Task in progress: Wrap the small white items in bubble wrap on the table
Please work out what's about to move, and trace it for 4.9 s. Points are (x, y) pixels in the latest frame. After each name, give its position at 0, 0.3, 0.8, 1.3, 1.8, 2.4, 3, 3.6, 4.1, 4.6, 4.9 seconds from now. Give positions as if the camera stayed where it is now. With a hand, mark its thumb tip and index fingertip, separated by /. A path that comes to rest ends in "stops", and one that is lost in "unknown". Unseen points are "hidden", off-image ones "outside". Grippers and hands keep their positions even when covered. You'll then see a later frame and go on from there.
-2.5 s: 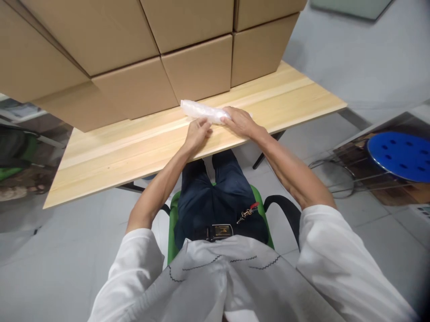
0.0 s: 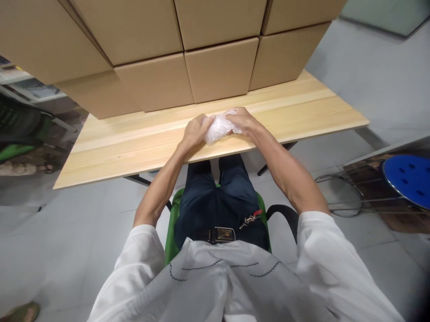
translucent bubble wrap sheet: (220, 127) (219, 122) (204, 117) (217, 128) (215, 125) (211, 118) (211, 118) (211, 118) (214, 116) stops
left hand: (218, 114)/(209, 121) (227, 138)/(219, 120) (223, 141)/(218, 124) (225, 139)/(220, 123) (221, 136)/(215, 119) (209, 129)/(201, 128) (207, 140)/(205, 151) (207, 141)/(205, 152) (229, 133)/(210, 106) (224, 136)/(211, 114) (215, 133)/(207, 113)

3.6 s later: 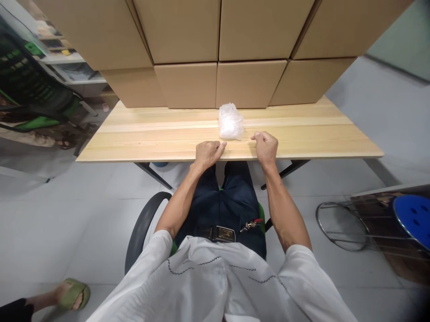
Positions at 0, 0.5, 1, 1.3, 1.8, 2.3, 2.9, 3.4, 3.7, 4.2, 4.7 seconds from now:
translucent bubble wrap sheet: (230, 123) (233, 122) (235, 122) (235, 122) (232, 115) (235, 129) (234, 132) (231, 134) (231, 133) (237, 130) (231, 131)
left hand: (222, 143)/(218, 154) (244, 139)/(231, 112) (238, 142)/(229, 119) (231, 138)/(226, 118) (229, 129)/(220, 110) (226, 140)/(230, 133) (227, 135)/(224, 136) (229, 137)/(234, 123) (218, 137)/(221, 126) (229, 137)/(231, 133) (202, 136)/(206, 130)
right hand: (256, 133)/(252, 139) (247, 125)/(246, 131) (245, 128)/(242, 130) (241, 131)/(241, 133) (237, 131)/(236, 131) (242, 139)/(239, 142) (240, 144)/(236, 142) (242, 149)/(229, 134) (240, 149)/(230, 142) (230, 145)/(227, 139) (238, 146)/(233, 138)

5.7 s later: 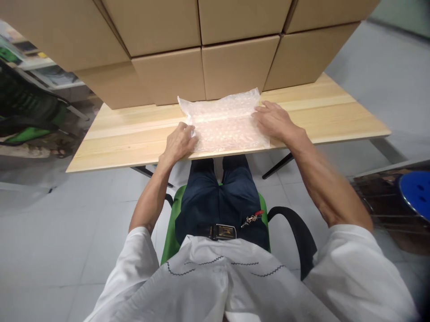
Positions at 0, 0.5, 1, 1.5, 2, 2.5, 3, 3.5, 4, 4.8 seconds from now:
translucent bubble wrap sheet: (224, 123) (224, 118) (230, 119) (235, 118) (238, 118) (237, 121) (234, 128) (237, 129) (245, 139) (235, 118)
left hand: (194, 136)/(195, 131) (185, 135)/(185, 130) (177, 132)/(180, 127) (204, 121)/(203, 108) (214, 140)/(209, 125) (214, 142)/(207, 126) (216, 145)/(207, 129) (214, 161)/(209, 139) (201, 153)/(214, 149) (200, 98)/(196, 107)
right hand: (250, 122)/(243, 117) (222, 140)/(220, 129) (225, 137)/(222, 128) (205, 134)/(202, 124) (226, 132)/(226, 120) (226, 115)/(226, 105) (254, 109)/(258, 102) (245, 143)/(241, 131) (277, 142)/(259, 132) (229, 125)/(226, 111)

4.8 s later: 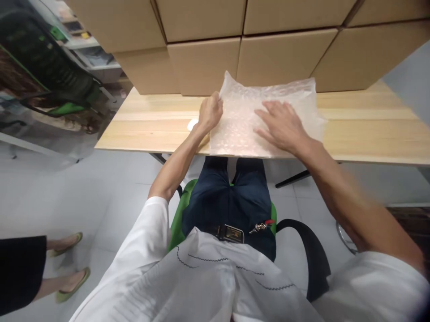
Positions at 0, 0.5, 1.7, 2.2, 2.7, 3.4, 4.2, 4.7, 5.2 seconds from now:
small white rounded case: (193, 124) (199, 123) (233, 134) (234, 135) (236, 135) (240, 140) (239, 144) (247, 141) (256, 138)
left hand: (230, 92)/(223, 102) (201, 123)/(198, 120) (225, 138)/(227, 134) (216, 147)/(229, 135) (223, 140)/(228, 140) (235, 139)/(234, 141) (242, 143)/(240, 140) (251, 133)/(248, 133) (246, 145)/(255, 137)
right hand: (256, 126)/(255, 110) (247, 135)/(243, 123) (244, 133)/(241, 123) (230, 139)/(230, 128) (233, 140)/(232, 133) (237, 157)/(235, 140) (243, 154)/(235, 144) (245, 145)/(241, 137) (254, 134)/(252, 132)

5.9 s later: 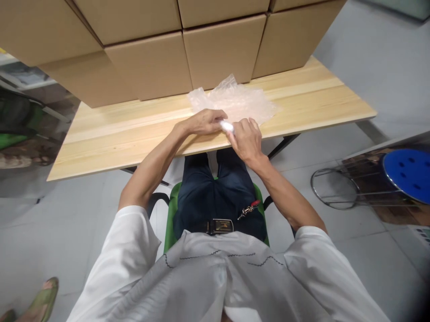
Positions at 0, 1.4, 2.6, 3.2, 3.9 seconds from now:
translucent bubble wrap sheet: (232, 106) (228, 104) (228, 113) (226, 113) (226, 108)
small white rounded case: (227, 126) (236, 122) (234, 119) (235, 118) hidden
left hand: (219, 128)/(226, 123) (225, 127)/(234, 120) (226, 116)/(223, 114) (227, 127)/(228, 116) (226, 117)/(228, 108)
right hand: (228, 131)/(226, 129) (243, 117)/(240, 121) (239, 110)/(241, 117) (237, 110)/(239, 116) (229, 119)/(229, 114)

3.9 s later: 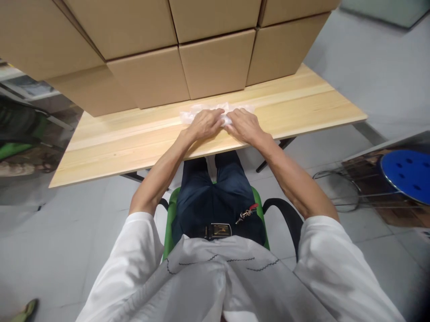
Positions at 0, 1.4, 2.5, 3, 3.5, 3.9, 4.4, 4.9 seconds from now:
translucent bubble wrap sheet: (222, 115) (217, 115) (210, 110) (208, 115) (204, 117) (206, 114) (202, 114) (200, 113)
left hand: (222, 123)/(224, 114) (220, 122)/(219, 105) (210, 110)/(208, 108) (210, 116)/(210, 115) (204, 106)/(203, 110) (201, 108)/(201, 102) (206, 109)/(200, 101) (205, 112)/(195, 101)
right hand: (225, 125)/(225, 120) (225, 124)/(224, 112) (203, 111)/(207, 94) (209, 119)/(212, 103) (197, 122)/(201, 104) (195, 125)/(201, 104) (195, 125)/(201, 105) (199, 128)/(202, 106)

